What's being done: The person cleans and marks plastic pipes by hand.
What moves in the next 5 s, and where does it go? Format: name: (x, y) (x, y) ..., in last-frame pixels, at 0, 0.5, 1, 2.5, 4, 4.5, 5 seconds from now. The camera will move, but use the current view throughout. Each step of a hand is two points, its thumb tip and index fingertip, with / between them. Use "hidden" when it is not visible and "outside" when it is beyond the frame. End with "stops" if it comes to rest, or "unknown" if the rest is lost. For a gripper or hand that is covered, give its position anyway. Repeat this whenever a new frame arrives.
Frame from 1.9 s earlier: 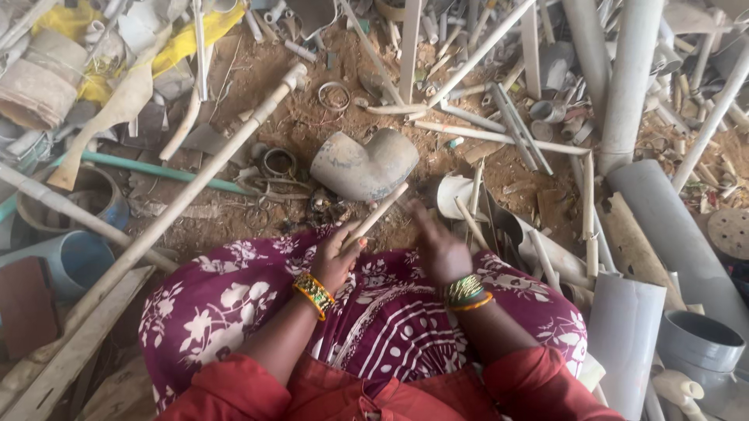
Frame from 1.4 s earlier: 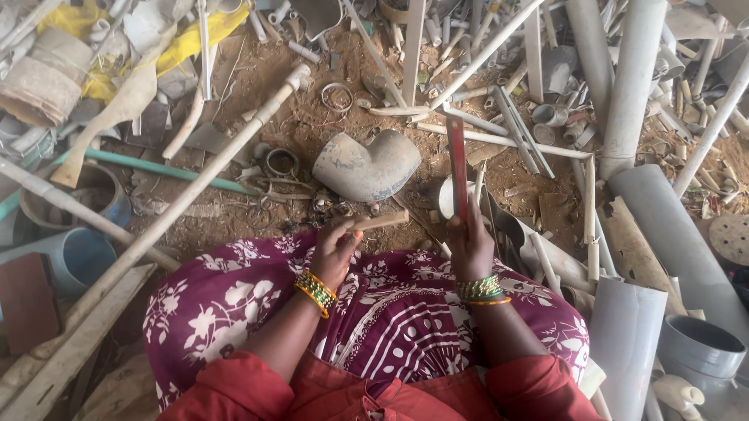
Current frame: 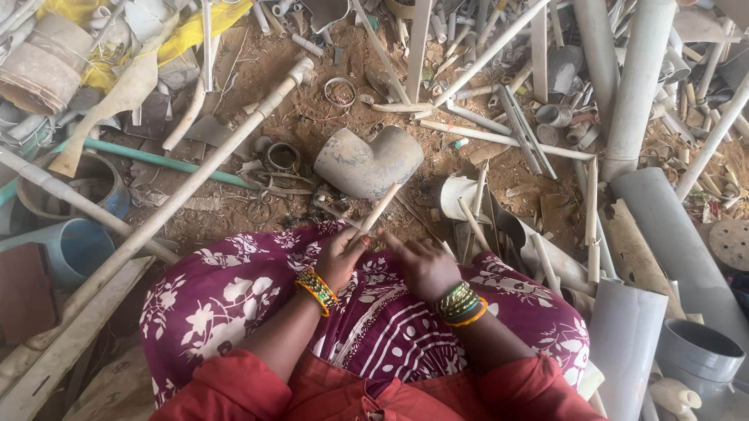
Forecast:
red flat metal blade: (349, 222) (373, 217) (399, 212) hidden (431, 176) (399, 182) (410, 181)
left hand: (368, 237)/(370, 217) (359, 233)/(352, 219) (359, 240)/(360, 216) (381, 245)/(380, 225) (381, 251)/(382, 221) (378, 247)/(380, 226) (378, 242)/(378, 215)
right hand: (416, 246)/(389, 220) (418, 246)/(404, 216) (397, 252)/(402, 210) (409, 243)/(394, 224) (442, 221)/(448, 192) (433, 227)/(418, 203) (434, 219)/(432, 194)

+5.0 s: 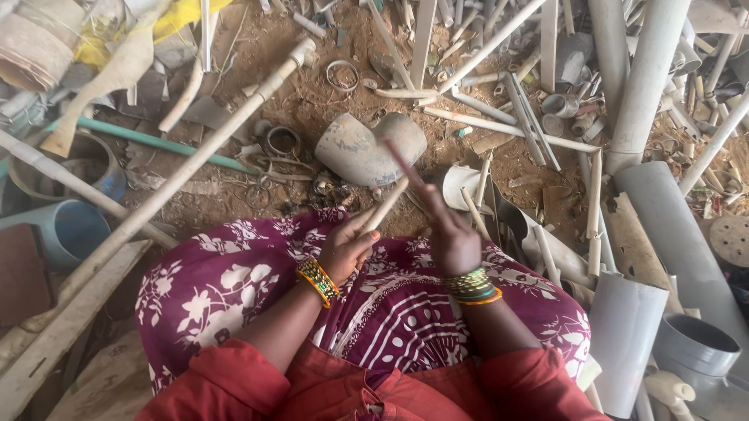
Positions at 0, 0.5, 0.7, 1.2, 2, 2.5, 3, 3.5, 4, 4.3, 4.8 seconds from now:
red flat metal blade: (410, 173) (342, 222) (402, 170) (341, 220) (397, 168) (345, 218) (406, 163) (372, 194) (377, 189) (352, 223) (460, 141)
short thin white pipe piece: (383, 207) (382, 210) (385, 214) (388, 212) (384, 218) (392, 218) (387, 224) (390, 219) (395, 216) (397, 220) (464, 58)
left hand: (376, 235)/(377, 207) (376, 241)/(382, 216) (376, 239)/(383, 218) (377, 245)/(385, 218) (377, 247)/(381, 219) (376, 250)/(393, 230) (375, 249)/(386, 223) (377, 251)/(387, 223) (379, 252)/(388, 223) (381, 253)/(384, 243) (397, 264)/(398, 239)
right hand: (434, 213)/(433, 187) (412, 236)/(386, 220) (425, 220)/(413, 196) (419, 232)/(397, 218) (430, 223)/(411, 201) (405, 235)/(393, 214) (425, 227)/(414, 203) (425, 226)/(405, 200) (422, 234)/(405, 206) (410, 250)/(396, 221) (449, 206)/(451, 196)

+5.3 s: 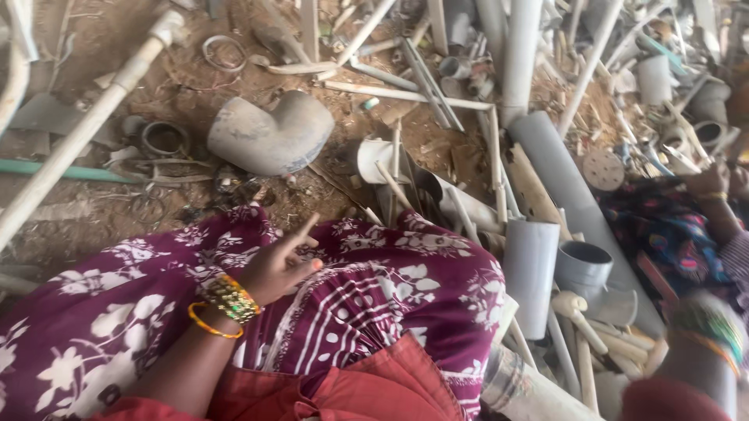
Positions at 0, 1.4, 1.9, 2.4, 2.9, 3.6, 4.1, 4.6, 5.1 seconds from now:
red flat metal blade: (658, 281) hidden (352, 211) (386, 158) (324, 299) (431, 171) (323, 178) (326, 198) (312, 213)
long broken white pipe with grey band: (396, 158) (396, 158) (396, 158) (394, 168) (277, 199) (271, 132) (338, 132) (261, 125) (234, 169)
left hand: (318, 265)/(311, 214) (300, 247)/(306, 233) (299, 251)/(307, 239) (299, 256)/(307, 242) (241, 216)/(270, 225) (226, 232)/(267, 206) (288, 260)/(314, 240) (259, 227)/(272, 209) (259, 222)/(270, 209)
right hand: (605, 274)/(606, 269) (344, 216)/(346, 224) (369, 211)/(369, 211) (397, 153)/(390, 150) (300, 270)/(291, 274) (397, 192)/(394, 178) (309, 227)/(308, 217) (311, 230)/(318, 212) (300, 245)/(297, 240)

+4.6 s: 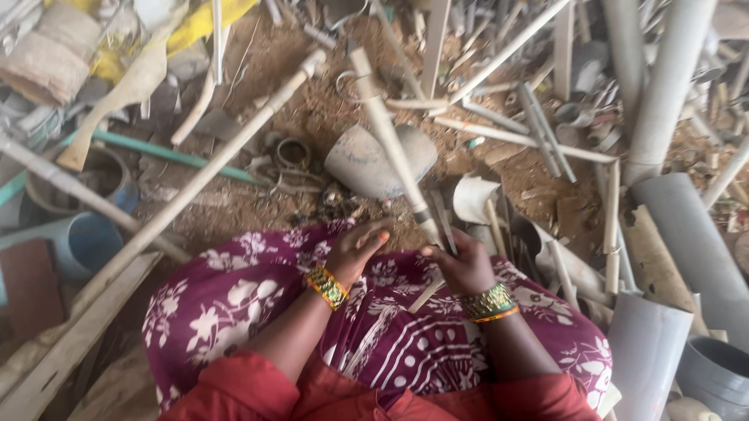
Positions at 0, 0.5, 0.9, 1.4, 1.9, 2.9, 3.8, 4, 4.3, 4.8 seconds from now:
red flat metal blade: (444, 222) (424, 233) (416, 235) (416, 237) (432, 228) (405, 228) (416, 223) (417, 227) (447, 206) (427, 227)
long broken white pipe with grey band: (392, 146) (356, 181) (359, 178) (360, 185) (362, 191) (331, 187) (339, 182) (377, 170) (415, 156) (341, 171)
left hand: (383, 236)/(391, 222) (382, 232)/(391, 222) (383, 229)/(389, 228) (381, 231)/(383, 229) (381, 232)/(385, 228) (378, 225)/(379, 216) (372, 223)/(373, 226) (372, 224)/(372, 227) (361, 213)/(370, 212) (381, 222)/(383, 212)
right hand: (425, 249)/(432, 234) (408, 261)/(404, 256) (406, 256)/(409, 233) (406, 261)/(410, 234) (419, 261)/(415, 265) (412, 247)/(416, 224) (411, 245)/(415, 232) (412, 244)/(412, 241) (424, 233)/(422, 225) (411, 246)/(424, 225)

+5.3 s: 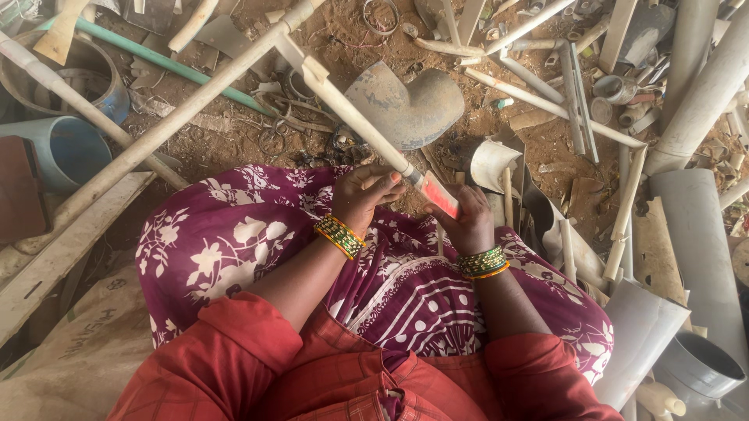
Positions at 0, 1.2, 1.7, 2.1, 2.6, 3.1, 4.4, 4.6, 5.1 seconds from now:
red flat metal blade: (439, 195) (443, 191) (434, 196) (443, 198) (481, 179) (469, 201) (525, 269) (469, 185) (562, 147)
long broken white pipe with grey band: (357, 122) (355, 127) (377, 104) (378, 103) (461, 89) (439, 91) (327, 100) (328, 98) (335, 99)
left hand: (392, 175)/(396, 172) (407, 188)/(406, 172) (401, 180)/(407, 166) (396, 175)/(403, 168) (398, 174)/(406, 169) (423, 201)/(427, 175) (392, 172)/(390, 159) stops
right hand: (426, 209)/(444, 188) (427, 210)/(442, 191) (419, 223)/(417, 207) (424, 223)/(418, 209) (448, 198)/(452, 182) (438, 210)/(442, 196) (458, 214)/(463, 217) (493, 210)/(495, 213) (548, 181)/(544, 181)

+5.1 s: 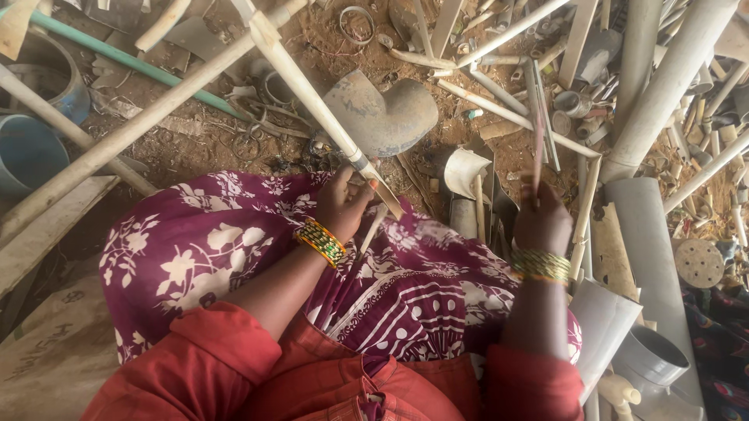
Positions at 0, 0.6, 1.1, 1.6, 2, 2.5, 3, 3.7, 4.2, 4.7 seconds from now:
red flat metal blade: (538, 158) (438, 190) (420, 199) (409, 209) (394, 207) (394, 202) (378, 201) (365, 196) (364, 203) (366, 195)
long broken white pipe with grey band: (316, 105) (363, 108) (355, 106) (346, 113) (329, 118) (336, 114) (319, 112) (334, 133) (325, 144) (333, 135)
left hand: (376, 182)/(372, 167) (384, 195)/(386, 189) (380, 185)/(384, 180) (373, 183)/(380, 177) (363, 182)/(374, 184) (371, 183)/(377, 182) (361, 191)/(367, 192) (358, 183)/(361, 186) (353, 179)/(353, 188) (364, 182)/(366, 181)
right hand: (526, 190)/(522, 190) (410, 215)/(408, 202) (404, 220)/(399, 205) (400, 220)/(401, 204) (396, 221)/(397, 199) (397, 217)/(400, 194) (398, 232)/(403, 221) (387, 225)/(389, 196) stops

